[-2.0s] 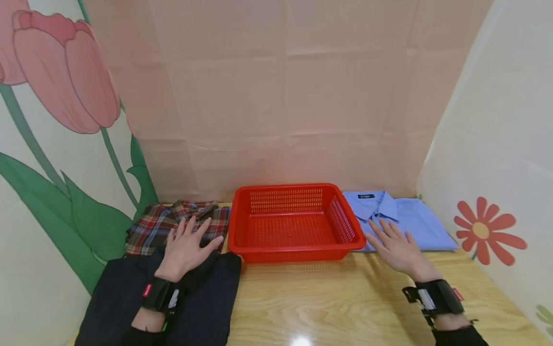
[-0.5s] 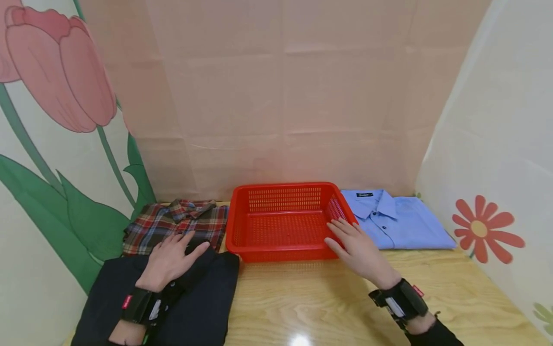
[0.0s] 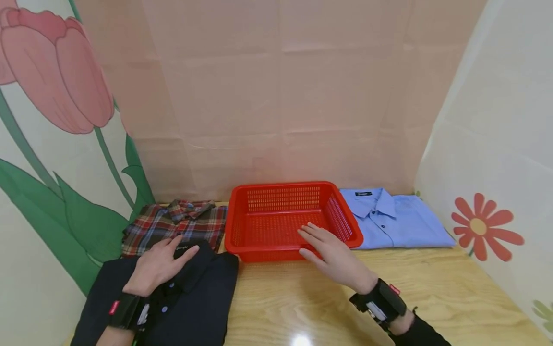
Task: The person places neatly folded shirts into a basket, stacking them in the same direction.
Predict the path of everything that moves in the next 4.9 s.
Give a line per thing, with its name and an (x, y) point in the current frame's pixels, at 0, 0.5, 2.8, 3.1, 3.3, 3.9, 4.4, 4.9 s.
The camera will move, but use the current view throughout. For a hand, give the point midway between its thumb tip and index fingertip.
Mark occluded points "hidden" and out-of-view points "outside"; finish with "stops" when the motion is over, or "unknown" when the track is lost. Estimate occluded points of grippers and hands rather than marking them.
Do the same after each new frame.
folded black shirt: (162, 300) (162, 300) (162, 300) (164, 299) (164, 298) (165, 295) (170, 274) (182, 250)
left hand: (203, 241) (195, 246) (134, 289) (130, 292) (133, 298) (136, 286) (137, 267) (150, 244)
right hand: (312, 241) (305, 242) (237, 296) (231, 295) (229, 293) (218, 290) (223, 260) (232, 235)

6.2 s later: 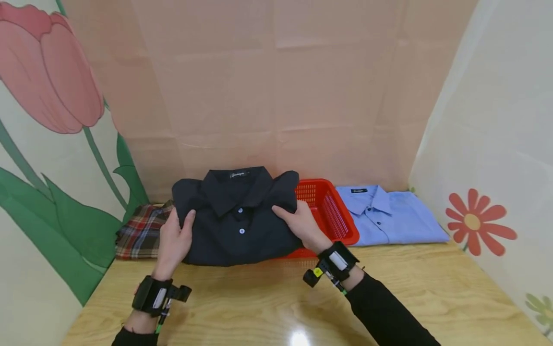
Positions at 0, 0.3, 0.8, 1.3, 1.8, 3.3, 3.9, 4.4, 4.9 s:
folded black shirt: (239, 219) (252, 214) (267, 207) (277, 204) (285, 208) (285, 218) stops
left hand: (206, 206) (219, 201) (239, 194) (251, 192) (254, 200) (263, 216) (264, 212) (272, 229) (274, 237)
right hand: (287, 208) (300, 204) (314, 195) (324, 193) (329, 198) (332, 213) (337, 205) (325, 221) (326, 236)

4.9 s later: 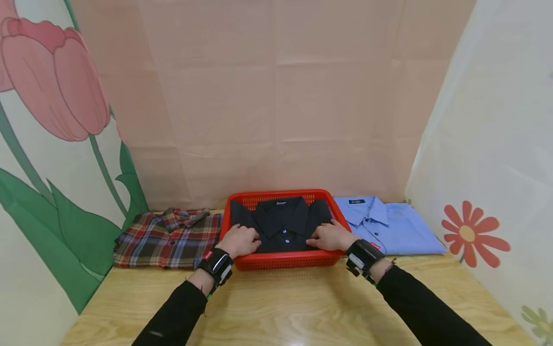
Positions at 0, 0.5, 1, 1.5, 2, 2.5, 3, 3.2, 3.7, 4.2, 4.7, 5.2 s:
left hand: (273, 245) (274, 246) (276, 233) (265, 234) (250, 237) (241, 236) (229, 239) (218, 243) (204, 247) (193, 251) (194, 252) (188, 253)
right hand: (324, 245) (325, 247) (321, 233) (309, 230) (290, 233) (274, 239) (251, 246) (242, 253) (227, 262) (212, 287) (216, 280) (216, 275)

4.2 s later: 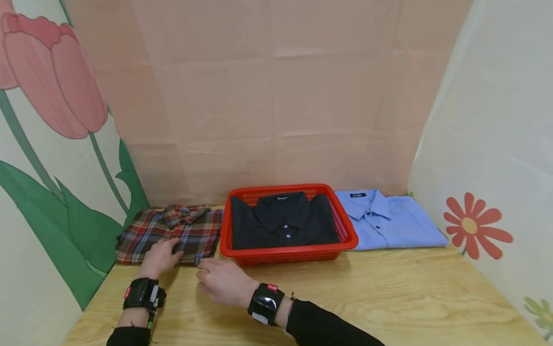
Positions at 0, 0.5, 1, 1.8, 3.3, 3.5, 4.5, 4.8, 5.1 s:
folded plaid shirt: (169, 235) (169, 237) (168, 244) (170, 245) (171, 252) (172, 250) (170, 233) (174, 226) (183, 221)
left hand: (195, 247) (196, 248) (190, 249) (156, 249) (162, 256) (157, 251) (150, 224) (156, 220) (164, 217)
right hand: (213, 283) (218, 275) (217, 271) (221, 256) (216, 252) (214, 249) (213, 231) (221, 226) (234, 223)

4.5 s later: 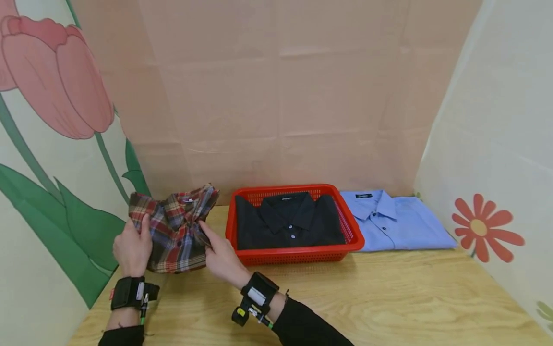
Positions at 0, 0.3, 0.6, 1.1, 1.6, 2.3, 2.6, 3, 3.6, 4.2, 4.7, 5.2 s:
folded plaid shirt: (175, 233) (179, 226) (189, 221) (203, 217) (223, 216) (244, 210) (249, 209) (259, 209) (273, 212) (279, 218) (282, 219) (285, 219)
left hand: (156, 224) (161, 220) (169, 216) (185, 215) (207, 214) (228, 212) (235, 211) (245, 212) (258, 215) (264, 224) (266, 226) (268, 222)
right hand: (217, 231) (226, 227) (238, 224) (257, 220) (276, 217) (299, 211) (305, 209) (315, 206) (327, 208) (333, 213) (335, 215) (337, 216)

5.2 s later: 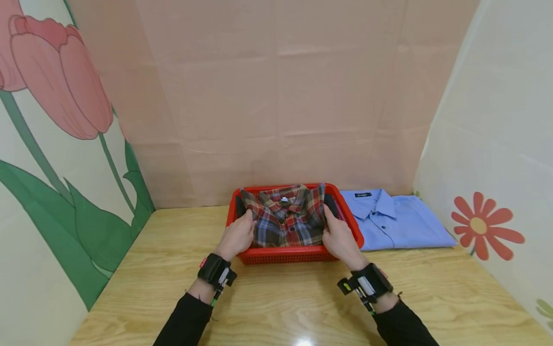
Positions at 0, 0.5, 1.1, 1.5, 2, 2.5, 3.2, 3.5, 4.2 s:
left hand: (270, 221) (267, 213) (268, 221) (270, 229) (269, 225) (271, 226) (312, 234) (333, 236) (371, 249)
right hand: (339, 214) (339, 218) (337, 222) (333, 228) (341, 233) (343, 236) (345, 226) (358, 217) (385, 222)

